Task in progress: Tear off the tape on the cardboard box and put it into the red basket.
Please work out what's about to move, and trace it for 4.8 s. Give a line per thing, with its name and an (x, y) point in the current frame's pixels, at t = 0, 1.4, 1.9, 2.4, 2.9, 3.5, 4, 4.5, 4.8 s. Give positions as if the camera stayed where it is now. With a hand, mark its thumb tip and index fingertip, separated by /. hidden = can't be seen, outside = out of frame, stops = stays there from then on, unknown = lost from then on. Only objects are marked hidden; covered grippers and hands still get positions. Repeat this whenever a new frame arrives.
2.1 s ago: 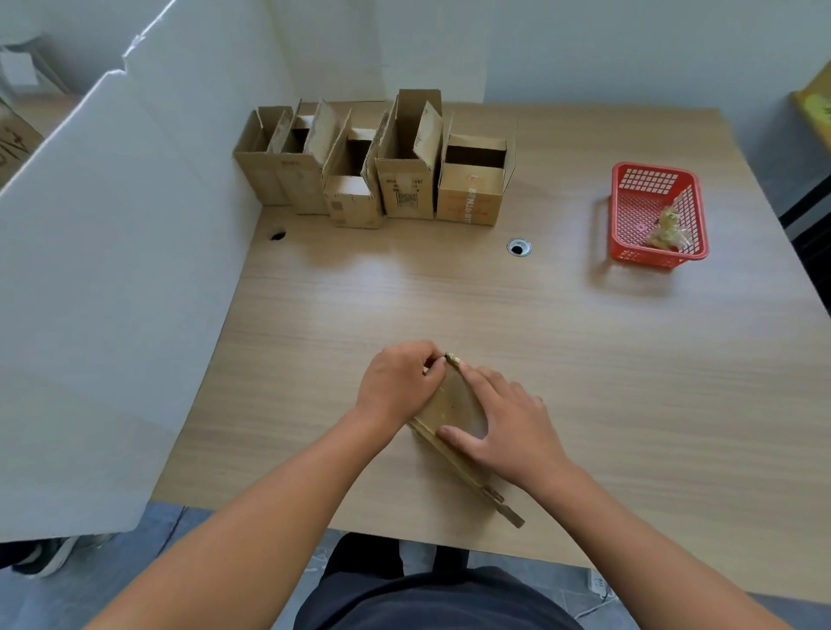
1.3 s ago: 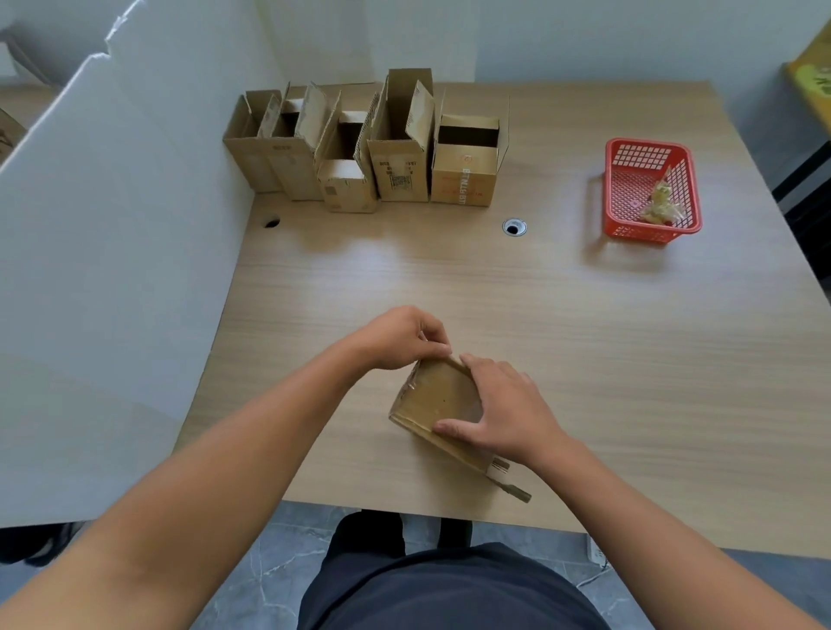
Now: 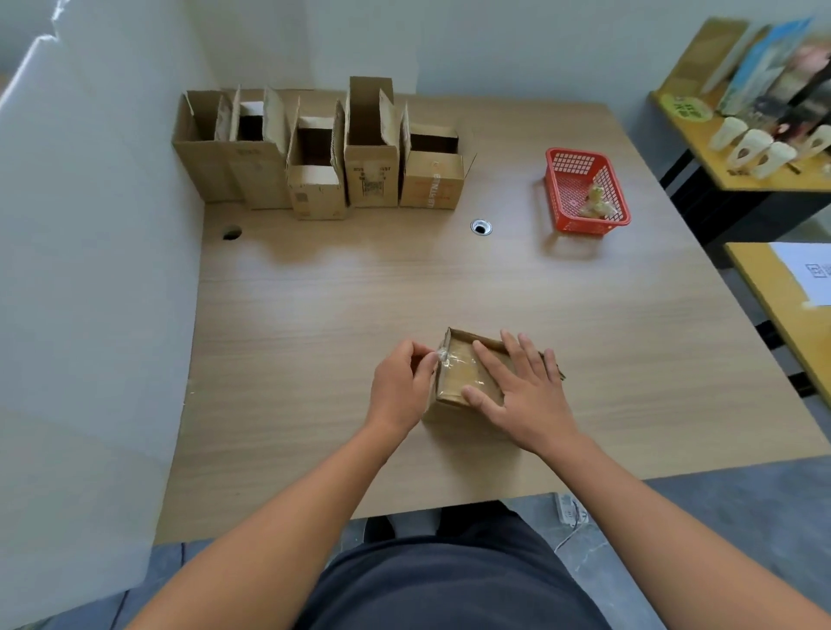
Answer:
small cardboard box with white label: (478, 377) (458, 391) (453, 394) (452, 391) (453, 394) (453, 390) (442, 391) (445, 388) (435, 391)
strip of clear packing tape: hidden hidden hidden hidden hidden hidden hidden (407, 379) (384, 383)
left hand: (434, 356)/(435, 361) (429, 363)/(426, 363) (427, 362)/(424, 362) (430, 368)/(440, 350) (428, 371)/(431, 373) (435, 385)/(438, 385) (419, 379)/(425, 371) (410, 377)/(404, 375) (407, 386)/(386, 360)
right hand: (468, 387)/(476, 340) (445, 409)/(456, 350) (443, 421)/(457, 352) (441, 418)/(457, 350) (438, 422)/(452, 352) (434, 418)/(449, 351) (431, 425)/(443, 353) (443, 419)/(452, 348) (421, 420)/(439, 354)

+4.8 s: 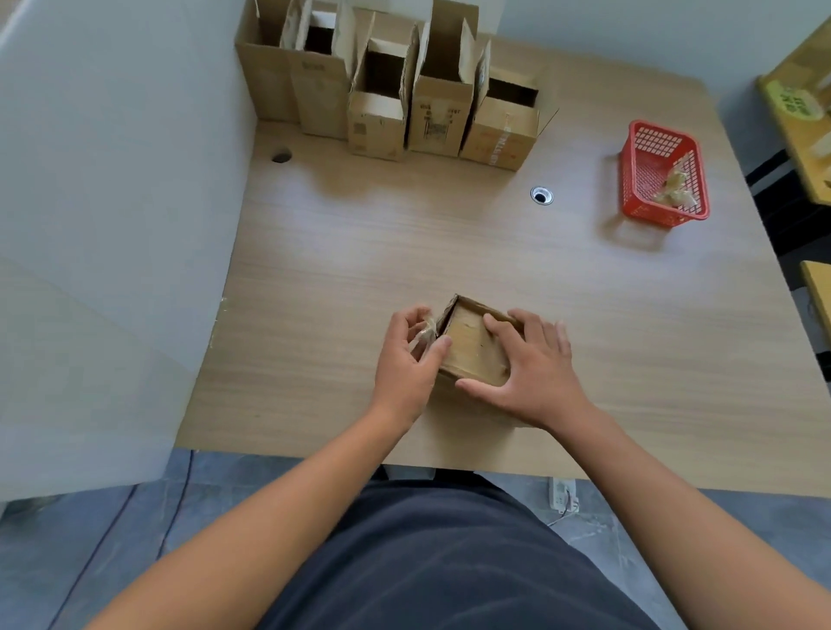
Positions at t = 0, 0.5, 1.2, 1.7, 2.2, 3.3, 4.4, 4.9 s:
small cardboard box with white label: (478, 353) (475, 360) (503, 353) (565, 349) (606, 385) (603, 424) (608, 432) (606, 442)
strip of clear packing tape: (426, 335) (424, 330) (445, 335) (528, 319) (621, 309) (640, 372) (637, 388) (623, 393)
left hand: (449, 343)/(432, 313) (425, 342)/(417, 339) (445, 359)/(441, 374) (520, 345)/(522, 346) (610, 321)/(621, 322) (630, 356)/(632, 375) (633, 393)/(633, 390) (623, 404)/(618, 393)
right hand: (461, 380)/(486, 317) (458, 382)/(483, 310) (501, 373)/(489, 296) (554, 355)/(528, 279) (609, 352)/(599, 294) (635, 392)/(608, 366) (640, 412)/(626, 373) (637, 417)/(618, 372)

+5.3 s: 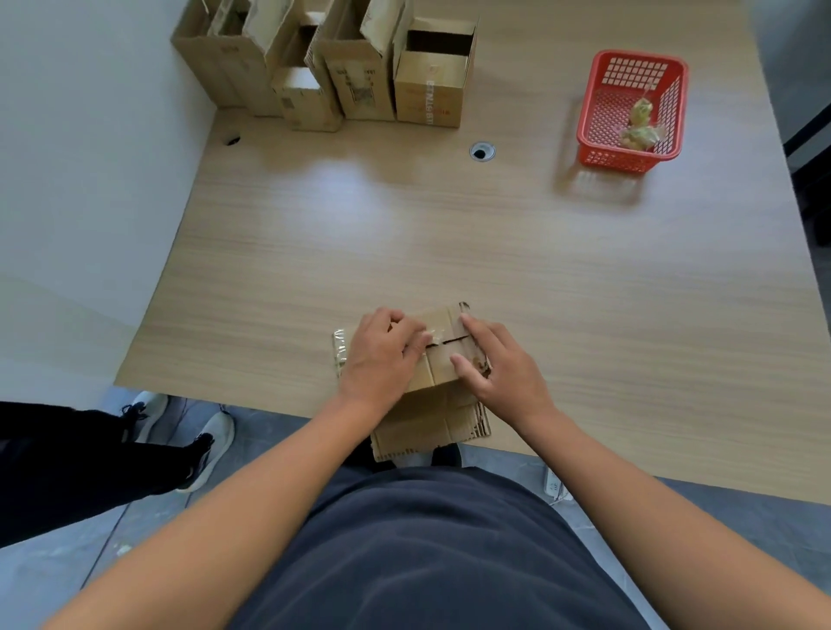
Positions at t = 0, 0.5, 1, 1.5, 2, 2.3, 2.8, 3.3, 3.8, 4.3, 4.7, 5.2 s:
small cardboard box with white label: (422, 383) (407, 374) (397, 326) (398, 325) (401, 324) (399, 324) (399, 324) (398, 325) (394, 325) (382, 323) (373, 319) (368, 316)
strip of clear packing tape: (432, 340) (420, 334) (414, 294) (412, 294) (398, 294) (383, 288) (374, 292) (366, 293) (362, 290) (338, 288) (327, 284) (320, 280)
left hand: (425, 334)/(418, 320) (411, 327)/(412, 326) (428, 296)/(410, 271) (423, 300)/(403, 291) (410, 299)/(389, 286) (384, 294)/(380, 270) (379, 294)/(371, 290) (378, 291)/(364, 289) (374, 298)/(361, 288) (340, 290)/(333, 283) (332, 285)/(326, 273) (341, 283)/(325, 271)
right hand: (457, 355)/(463, 315) (435, 376)/(440, 305) (419, 333)/(445, 273) (418, 336)/(445, 273) (416, 333)/(445, 274) (415, 334)/(445, 273) (412, 334)/(444, 273) (412, 334)/(443, 275) (408, 317)/(419, 266) (385, 312)/(417, 270) (368, 303)/(386, 265) (358, 298)/(385, 271)

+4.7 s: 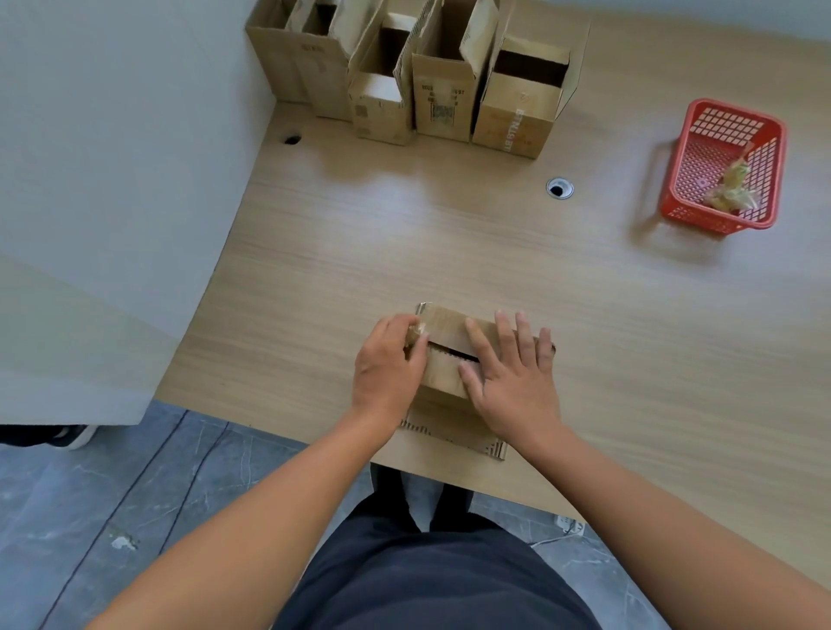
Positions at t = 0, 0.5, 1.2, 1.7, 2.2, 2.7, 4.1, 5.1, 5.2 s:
small cardboard box with white label: (461, 377) (452, 370) (446, 371) (448, 373) (446, 373) (446, 374) (436, 377) stops
strip of clear packing tape: (417, 334) (407, 327) (407, 319) (414, 312) (410, 319) (409, 315) (393, 344) stops
left hand: (422, 336)/(416, 322) (430, 334)/(412, 317) (424, 322)/(403, 287) (414, 301)/(407, 311) (413, 308)/(415, 315) (421, 305)/(416, 299) (382, 327)/(389, 335) (374, 322)/(385, 324) (378, 330)/(387, 332)
right hand: (460, 361)/(476, 317) (447, 352)/(472, 321) (444, 349)/(460, 309) (440, 347)/(457, 309) (436, 350)/(456, 310) (433, 354)/(460, 307) (427, 355)/(448, 309) stops

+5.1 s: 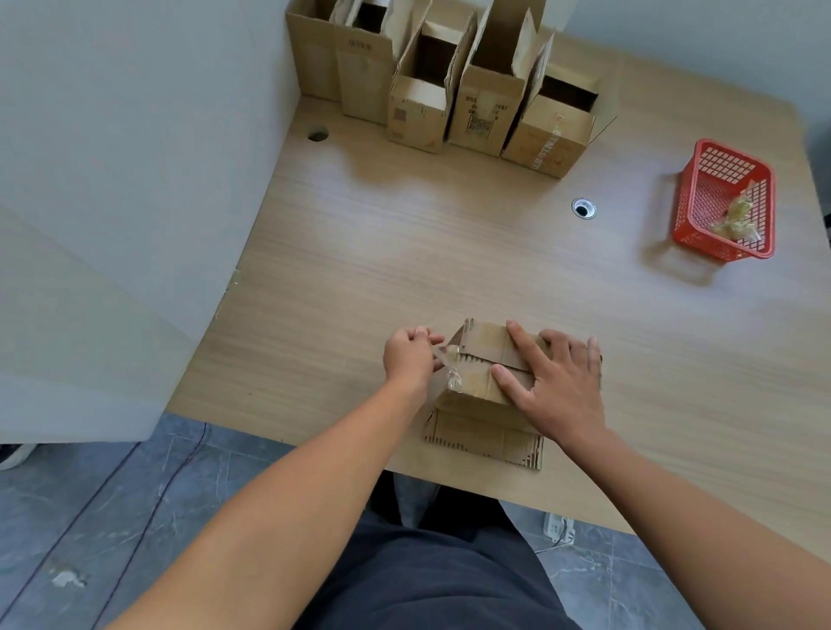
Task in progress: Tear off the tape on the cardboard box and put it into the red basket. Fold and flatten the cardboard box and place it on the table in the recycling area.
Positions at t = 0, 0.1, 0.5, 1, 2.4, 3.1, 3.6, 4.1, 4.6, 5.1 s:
small cardboard box with white label: (500, 387) (499, 386) (502, 386) (503, 371) (513, 366) (768, 336) (786, 314) (787, 312) (674, 336) (556, 354)
strip of clear packing tape: (445, 357) (444, 359) (436, 353) (439, 324) (424, 341) (716, 250) (759, 215) (734, 225) stops
left hand: (425, 330)/(436, 333) (430, 339)/(441, 342) (452, 370)/(445, 333) (441, 330)/(446, 319) (447, 341)/(424, 330) (744, 254)/(736, 227) (774, 221)/(771, 216) (750, 217)/(741, 192) (684, 311)/(643, 264) (569, 325)/(543, 286)
right hand: (500, 365)/(515, 321) (498, 363)/(513, 321) (497, 363)/(514, 319) (479, 349)/(505, 308) (507, 369)/(534, 316) (772, 328)/(806, 303) (782, 307)/(803, 291) (788, 303)/(806, 289) (696, 343)/(704, 307) (570, 372)/(588, 327)

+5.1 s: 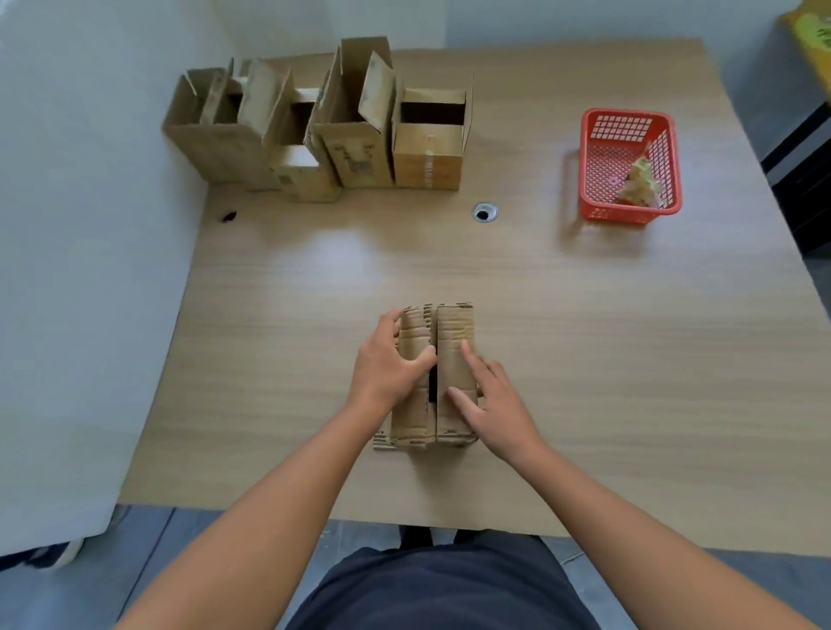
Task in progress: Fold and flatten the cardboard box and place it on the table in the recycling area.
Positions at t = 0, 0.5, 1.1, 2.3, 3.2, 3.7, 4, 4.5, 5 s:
small cardboard box with white label: (431, 375) (417, 378) (436, 386) (440, 361) (427, 416) (411, 440) stops
left hand: (431, 346)/(408, 313) (380, 354)/(390, 322) (420, 372)/(402, 325) (340, 345)/(359, 336) (383, 381)/(391, 357) (370, 394)/(377, 370) (377, 387)/(388, 361) (345, 396)/(332, 378) (382, 426)/(342, 385)
right hand: (450, 390)/(463, 341) (434, 392)/(469, 342) (447, 414)/(498, 394) (529, 381)/(520, 374) (501, 419)/(493, 400) (476, 415)/(442, 378) (471, 409)/(447, 379) (442, 440)/(464, 392) (434, 447)/(476, 401)

